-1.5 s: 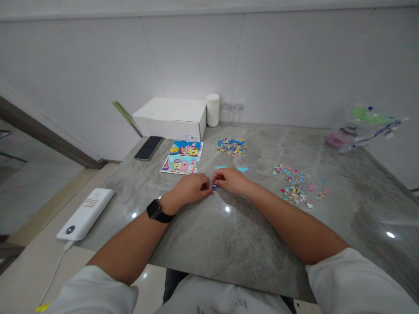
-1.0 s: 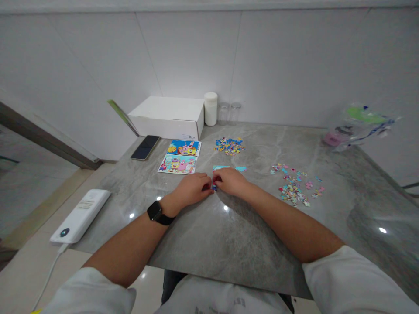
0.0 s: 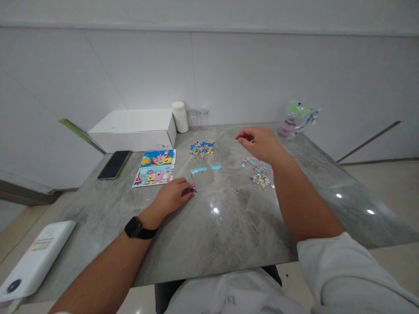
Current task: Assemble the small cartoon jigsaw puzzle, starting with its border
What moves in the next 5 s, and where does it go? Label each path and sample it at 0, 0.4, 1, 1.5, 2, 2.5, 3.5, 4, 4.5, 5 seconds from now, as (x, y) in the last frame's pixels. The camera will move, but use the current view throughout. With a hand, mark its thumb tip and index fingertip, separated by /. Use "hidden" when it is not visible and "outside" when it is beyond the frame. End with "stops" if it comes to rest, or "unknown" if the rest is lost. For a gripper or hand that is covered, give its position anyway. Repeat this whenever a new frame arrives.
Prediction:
red and white puzzle piece: hidden hidden (254, 177) (255, 169) (255, 169) (252, 170) (197, 178) (192, 181) (193, 185) (196, 190)
left hand: (193, 193)/(194, 190) (195, 188)/(194, 189) (191, 183)/(191, 187) (192, 184)/(191, 187) (193, 185)/(193, 188) (192, 185)/(194, 185) (194, 183)/(194, 182) (194, 181)/(191, 186) (192, 183)/(192, 187) (192, 191)/(195, 188)
right hand: (241, 140)/(235, 141) (263, 164)/(259, 165) (257, 179)/(252, 177) (257, 171)/(256, 171) (259, 170)/(255, 166) (257, 171)/(253, 169) (200, 177)/(198, 176) (202, 185)/(195, 176) (199, 187)/(194, 186) (199, 193)/(198, 193)

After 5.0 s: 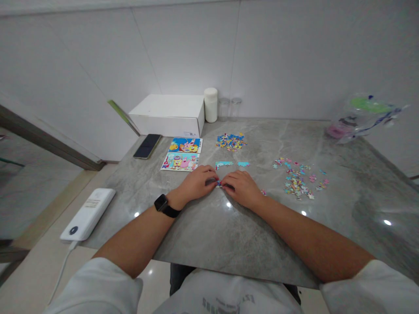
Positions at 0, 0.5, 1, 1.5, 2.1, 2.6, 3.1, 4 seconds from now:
left hand: (216, 183)/(219, 181) (216, 184)/(220, 183) (217, 184)/(220, 183) (216, 184)/(219, 183) (216, 177)/(218, 177) (218, 174)/(217, 177) (220, 164)/(217, 164) (285, 183)/(283, 182)
right hand: (223, 187)/(221, 186) (222, 187)/(221, 187) (225, 185)/(221, 183) (224, 187)/(220, 187) (283, 146)/(275, 143) (325, 166)/(317, 165) (326, 168)/(318, 169) (317, 171)/(311, 168)

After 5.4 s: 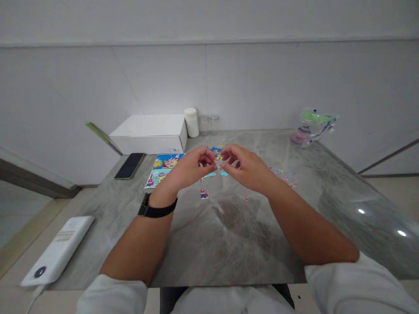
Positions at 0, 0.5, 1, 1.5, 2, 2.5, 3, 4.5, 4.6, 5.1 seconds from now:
pale green puzzle piece: (217, 163) (213, 161) (217, 164) (218, 172) (211, 193) (209, 196) (209, 195) hidden hidden (210, 195)
left hand: (217, 168)/(214, 162) (209, 158)/(209, 156) (215, 163)/(211, 168) (195, 168)/(198, 168) (203, 192)/(203, 192) (205, 194)/(203, 192) (204, 194)/(203, 192) (232, 191)/(229, 192) (232, 191)/(230, 192) (224, 181)/(222, 181)
right hand: (222, 165)/(221, 157) (216, 164)/(217, 163) (216, 166)/(216, 164) (220, 172)/(219, 173) (215, 191)/(211, 192) (212, 193)/(208, 195) (212, 189)/(210, 190) (276, 174)/(271, 173) (280, 183)/(276, 182) (272, 188)/(272, 188)

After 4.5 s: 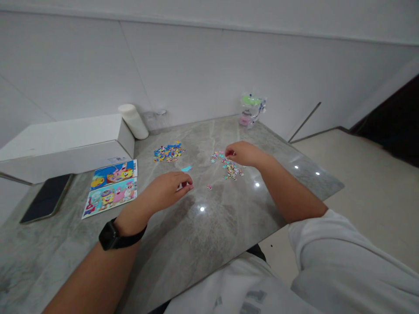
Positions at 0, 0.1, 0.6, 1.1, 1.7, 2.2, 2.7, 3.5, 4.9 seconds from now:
white and pastel patterned puzzle piece: hidden hidden (229, 169) (231, 167) (231, 168) (204, 142) (162, 160) (163, 162) (176, 194)
left hand: (191, 187)/(190, 188) (191, 186)/(191, 187) (181, 179)/(180, 179) (161, 167)/(162, 168) (161, 166)/(157, 171) (164, 165)/(160, 170) (160, 163)/(156, 169) (162, 166)/(160, 172) (168, 196)/(164, 194)
right hand: (229, 158)/(226, 158) (235, 164)/(232, 165) (231, 170)/(231, 171) (235, 168)/(232, 169) (233, 171)/(233, 171) (202, 143)/(205, 142) (162, 161)/(163, 153) (162, 163)/(169, 166) (177, 193)/(176, 193)

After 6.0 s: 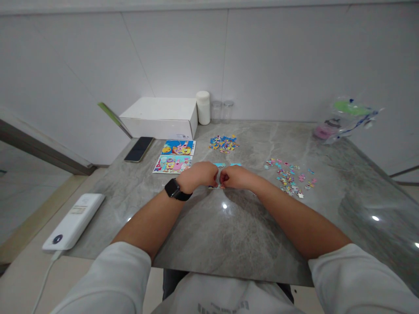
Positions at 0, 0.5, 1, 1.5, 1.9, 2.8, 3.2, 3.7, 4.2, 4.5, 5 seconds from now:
white and pastel patterned puzzle piece: (221, 187) (224, 186) (229, 164) (226, 158) (233, 150) (252, 187) (250, 187) (240, 180) stops
pink puzzle piece: (256, 193) (256, 193) (256, 193) (256, 193) (256, 193) (253, 193) (251, 193) (242, 186) stops
left hand: (216, 185)/(213, 181) (215, 185)/(213, 182) (214, 176)/(215, 175) (224, 158)/(220, 162) (231, 152)/(228, 157) (259, 214)/(254, 200) (258, 212)/(252, 199) (245, 197)/(242, 193) (243, 190)/(241, 190) (213, 153)/(216, 153) (204, 141)/(206, 141)
right hand: (223, 186)/(221, 185) (226, 185)/(222, 186) (229, 165)/(230, 165) (225, 159)/(228, 157) (230, 153)/(233, 151) (257, 187)/(253, 186) (254, 187)/(250, 187) (244, 180)/(241, 180) (243, 181)/(240, 179) (244, 182)/(241, 181) (257, 163)/(255, 164)

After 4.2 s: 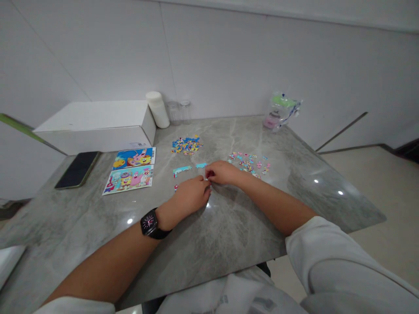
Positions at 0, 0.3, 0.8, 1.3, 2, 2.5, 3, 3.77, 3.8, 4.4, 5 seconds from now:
small multicolored puzzle piece: hidden hidden hidden hidden hidden hidden hidden hidden hidden (238, 155) (226, 141)
left hand: (209, 190)/(209, 189) (170, 159)/(175, 158) (155, 148)/(159, 148) (147, 142)/(146, 134) (194, 149)/(191, 148) (223, 152)/(223, 150) (232, 158)/(231, 156) (215, 148)/(215, 146) (215, 149)/(215, 148) (237, 156)/(238, 156) (225, 144)/(223, 144)
right hand: (210, 180)/(207, 179) (211, 181)/(208, 180) (219, 161)/(217, 162) (277, 137)/(276, 138) (278, 161)/(276, 161) (273, 164)/(270, 164) (273, 164)/(269, 165) (268, 171)/(262, 169) (268, 171)/(262, 170) (268, 169)/(264, 170) (267, 168)/(264, 169)

